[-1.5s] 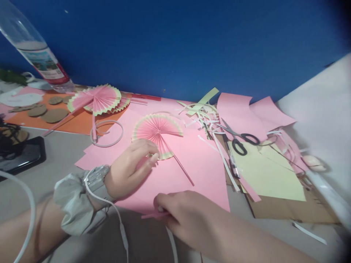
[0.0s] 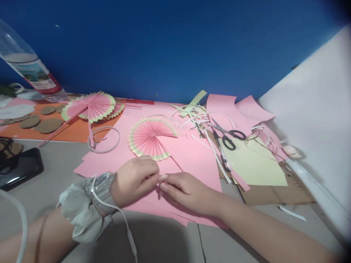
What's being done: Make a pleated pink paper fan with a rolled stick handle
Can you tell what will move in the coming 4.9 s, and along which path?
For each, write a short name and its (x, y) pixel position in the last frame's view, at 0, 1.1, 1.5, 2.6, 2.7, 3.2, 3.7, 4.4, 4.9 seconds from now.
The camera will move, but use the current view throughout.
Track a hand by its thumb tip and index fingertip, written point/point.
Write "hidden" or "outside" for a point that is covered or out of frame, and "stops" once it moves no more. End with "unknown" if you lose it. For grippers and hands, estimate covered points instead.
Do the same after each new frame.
thin pink paper strip: (163, 178) (150, 169) (176, 151) (171, 158) (172, 156) (172, 162) (165, 144) (173, 145) (173, 145)
pleated pink paper fan with stick handle: (154, 136) (154, 136) (154, 136) (154, 136) (154, 136) (154, 136) (153, 141) (153, 146) (152, 147)
left hand: (164, 175)/(153, 183) (152, 158)/(150, 173) (151, 155)/(148, 168) (154, 157)/(153, 167) (154, 158)/(152, 168) (153, 156)/(152, 165) (159, 165)/(155, 145) (160, 169)/(156, 145) (161, 169)/(155, 143)
right hand: (161, 185)/(160, 198) (163, 175)/(171, 188) (184, 149)/(180, 156) (177, 157)/(182, 165) (177, 158)/(183, 165) (221, 116)/(223, 112) (174, 146)/(179, 152) (181, 147)/(179, 143) (186, 146)/(189, 151)

